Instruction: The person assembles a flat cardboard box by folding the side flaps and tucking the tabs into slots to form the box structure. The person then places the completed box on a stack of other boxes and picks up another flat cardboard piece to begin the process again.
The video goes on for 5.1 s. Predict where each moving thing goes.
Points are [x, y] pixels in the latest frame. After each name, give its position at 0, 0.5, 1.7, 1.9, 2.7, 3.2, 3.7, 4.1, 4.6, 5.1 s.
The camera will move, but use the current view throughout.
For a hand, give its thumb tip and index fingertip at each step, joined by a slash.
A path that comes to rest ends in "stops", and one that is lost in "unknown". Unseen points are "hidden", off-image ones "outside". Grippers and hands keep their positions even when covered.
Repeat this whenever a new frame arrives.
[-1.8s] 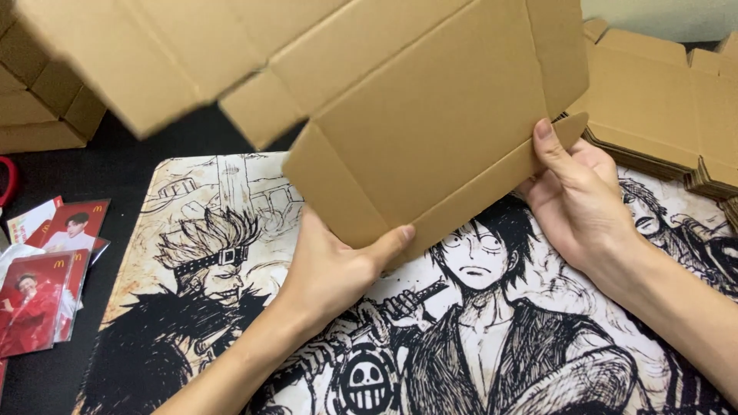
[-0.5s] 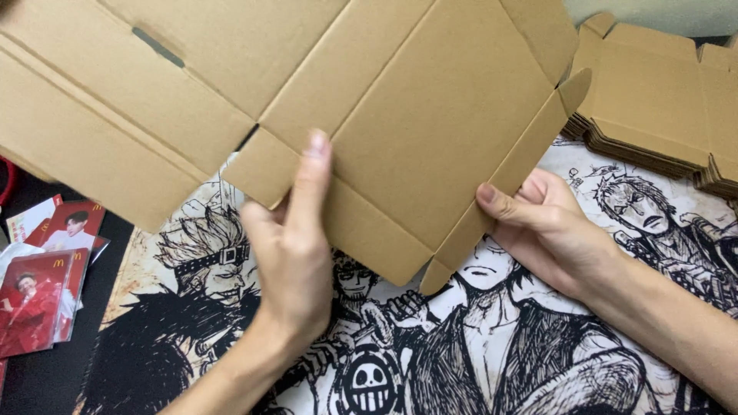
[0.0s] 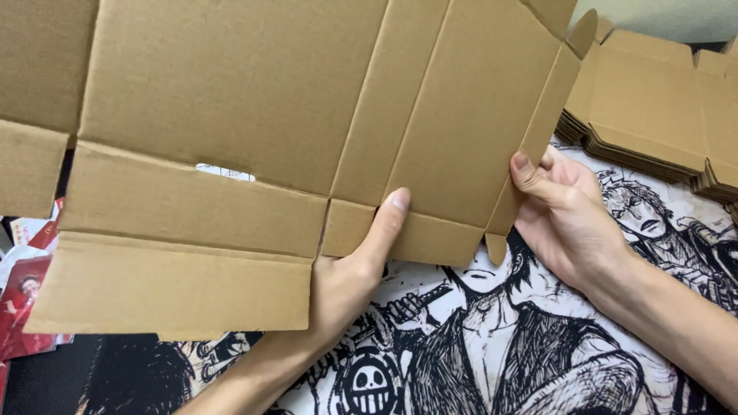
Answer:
flat brown cardboard box blank: [317, 98] [301, 84] [294, 102] [261, 105] [345, 89] [406, 81] [429, 81] [435, 92] [439, 88] [444, 81]
left hand: [400, 196]/[388, 169] [366, 216]/[372, 183] [381, 184]/[418, 193] [362, 177]/[405, 187] [269, 171]/[325, 170] [227, 141]/[262, 130] [332, 167]/[330, 155] [349, 188]/[342, 165] [366, 194]/[350, 163] [381, 196]/[373, 168]
right hand: [513, 163]/[501, 139] [491, 180]/[477, 157] [494, 169]/[481, 164] [498, 157]/[485, 167] [526, 146]/[521, 128] [575, 124]/[583, 112] [565, 116]/[571, 113] [567, 115]/[580, 112] [542, 124]/[555, 113] [525, 133]/[542, 130]

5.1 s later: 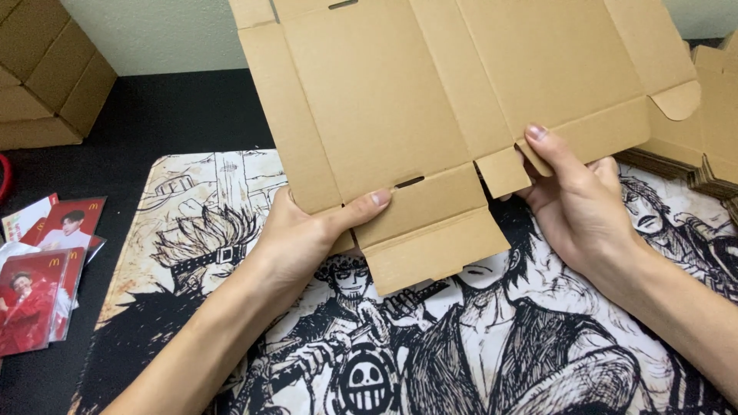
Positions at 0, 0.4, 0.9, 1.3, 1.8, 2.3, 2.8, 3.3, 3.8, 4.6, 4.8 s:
flat brown cardboard box blank: [450, 81] [440, 86] [427, 89] [420, 90] [390, 78] [360, 72] [350, 79] [354, 79] [355, 74] [352, 64] [394, 37]
left hand: [386, 198]/[377, 169] [401, 208]/[393, 177] [416, 213]/[408, 181] [436, 239]/[450, 232] [413, 214]/[415, 185] [409, 199]/[416, 186] [425, 230]/[414, 213] [430, 239]/[426, 273] [431, 241]/[426, 265] [428, 222]/[425, 239] [392, 190]/[398, 196]
right hand: [531, 134]/[548, 131] [511, 150]/[514, 152] [497, 171]/[493, 154] [508, 158]/[513, 153] [491, 179]/[490, 178] [476, 186]/[468, 168] [482, 180]/[475, 169] [488, 182]/[483, 156] [485, 183]/[481, 155] [473, 202]/[464, 175] [506, 176]/[504, 162]

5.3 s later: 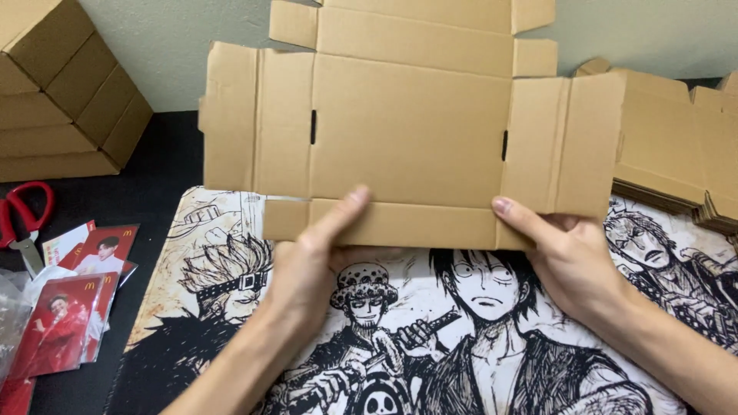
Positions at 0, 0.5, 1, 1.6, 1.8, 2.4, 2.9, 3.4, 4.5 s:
flat brown cardboard box blank: [413, 98] [422, 96] [411, 96] [421, 106] [419, 101] [415, 96] [420, 93] [404, 91] [431, 99]
left hand: [371, 200]/[358, 206] [376, 214]/[382, 237] [377, 218]/[380, 233] [375, 224]/[379, 226] [372, 222]/[377, 212] [368, 220]/[376, 209] [367, 220]/[375, 209] [355, 207]/[368, 221] [391, 221]/[401, 230]
right hand: [503, 207]/[505, 174] [529, 184]/[545, 186] [513, 191]/[515, 188] outside outside outside outside/[394, 402] [516, 189]/[518, 195] [531, 183]/[531, 171]

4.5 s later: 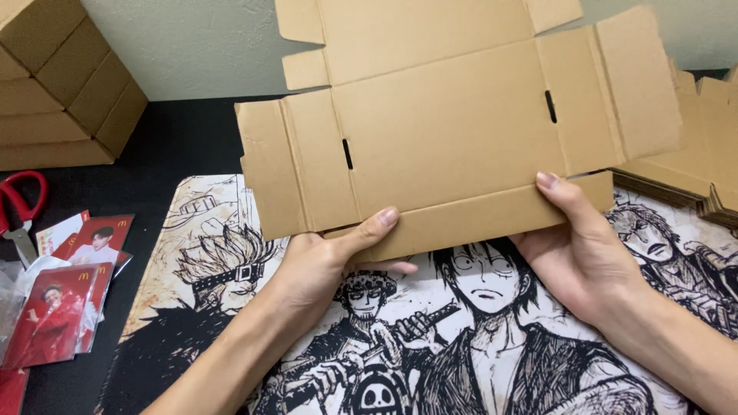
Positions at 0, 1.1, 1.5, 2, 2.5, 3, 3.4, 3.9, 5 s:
flat brown cardboard box blank: [438, 92] [472, 98] [426, 95] [437, 87] [431, 88] [448, 71] [439, 71] [441, 100] [451, 123]
left hand: [396, 218]/[406, 227] [424, 242]/[414, 213] [390, 217]/[411, 263] [320, 161]/[317, 156] [289, 146]/[311, 133] [373, 194]/[372, 192] [336, 169]/[350, 159] [369, 179]/[368, 163] [308, 146]/[345, 136]
right hand: [540, 180]/[540, 167] [483, 225]/[477, 230] [533, 172]/[548, 172] [531, 175]/[532, 177] [538, 175]/[544, 179] [548, 164]/[546, 171] [519, 197]/[507, 183] [462, 350]/[419, 299] outside

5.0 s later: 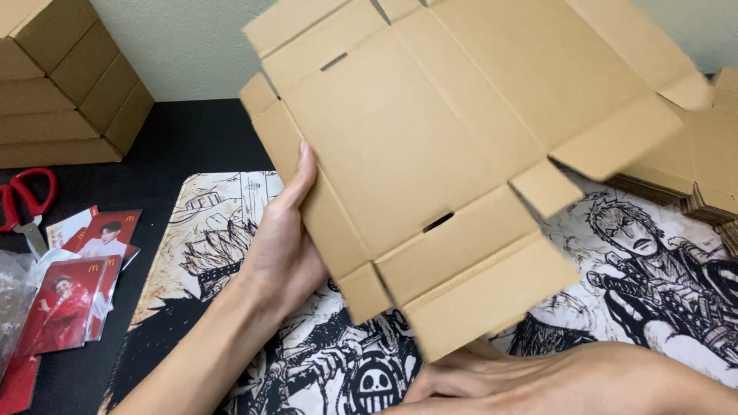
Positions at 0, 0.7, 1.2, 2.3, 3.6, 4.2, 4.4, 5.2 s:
flat brown cardboard box blank: [450, 127] [435, 147] [389, 84] [407, 92] [420, 133] [386, 138] [366, 139] [377, 174]
left hand: [310, 148]/[345, 139] [336, 162]/[358, 160] [380, 215]/[380, 204] [406, 242]/[380, 194] [338, 203]/[334, 190] [280, 189]/[291, 173] [265, 188]/[273, 175] [266, 205]/[273, 195]
right hand: outside [500, 196]/[495, 191] outside/[383, 332] [488, 229]/[471, 207] [535, 178]/[533, 170] [539, 180]/[533, 171] [545, 177]/[526, 182] [521, 194]/[518, 198]

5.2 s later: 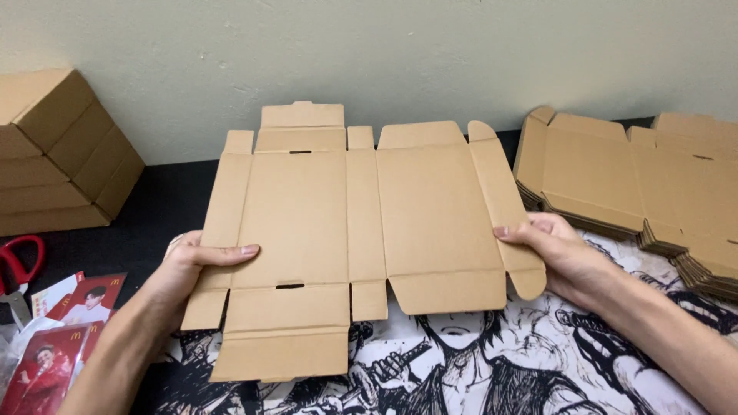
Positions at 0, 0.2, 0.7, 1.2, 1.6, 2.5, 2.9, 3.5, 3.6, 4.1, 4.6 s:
flat brown cardboard box blank: [360, 219] [368, 235] [375, 250] [377, 262] [392, 279] [427, 258] [432, 255] [439, 253] [440, 250] [390, 109] [378, 118]
left hand: [253, 255]/[260, 245] [258, 260]/[260, 253] [256, 268]/[263, 255] [263, 238]/[269, 259] [287, 242]/[282, 269] [313, 220]/[310, 229] [315, 216]/[320, 220] [319, 212]/[316, 218] [321, 211]/[318, 215] [269, 140]/[281, 135] [396, 203]/[410, 227]
right hand: [497, 231]/[495, 235] [503, 216]/[490, 221] [513, 201]/[505, 208] [510, 208]/[519, 220] [516, 227]/[512, 209] [431, 174]/[463, 182] [422, 165]/[479, 154] [433, 101]/[452, 131] [435, 97]/[450, 130] [445, 104]/[441, 60] [461, 250]/[439, 222]

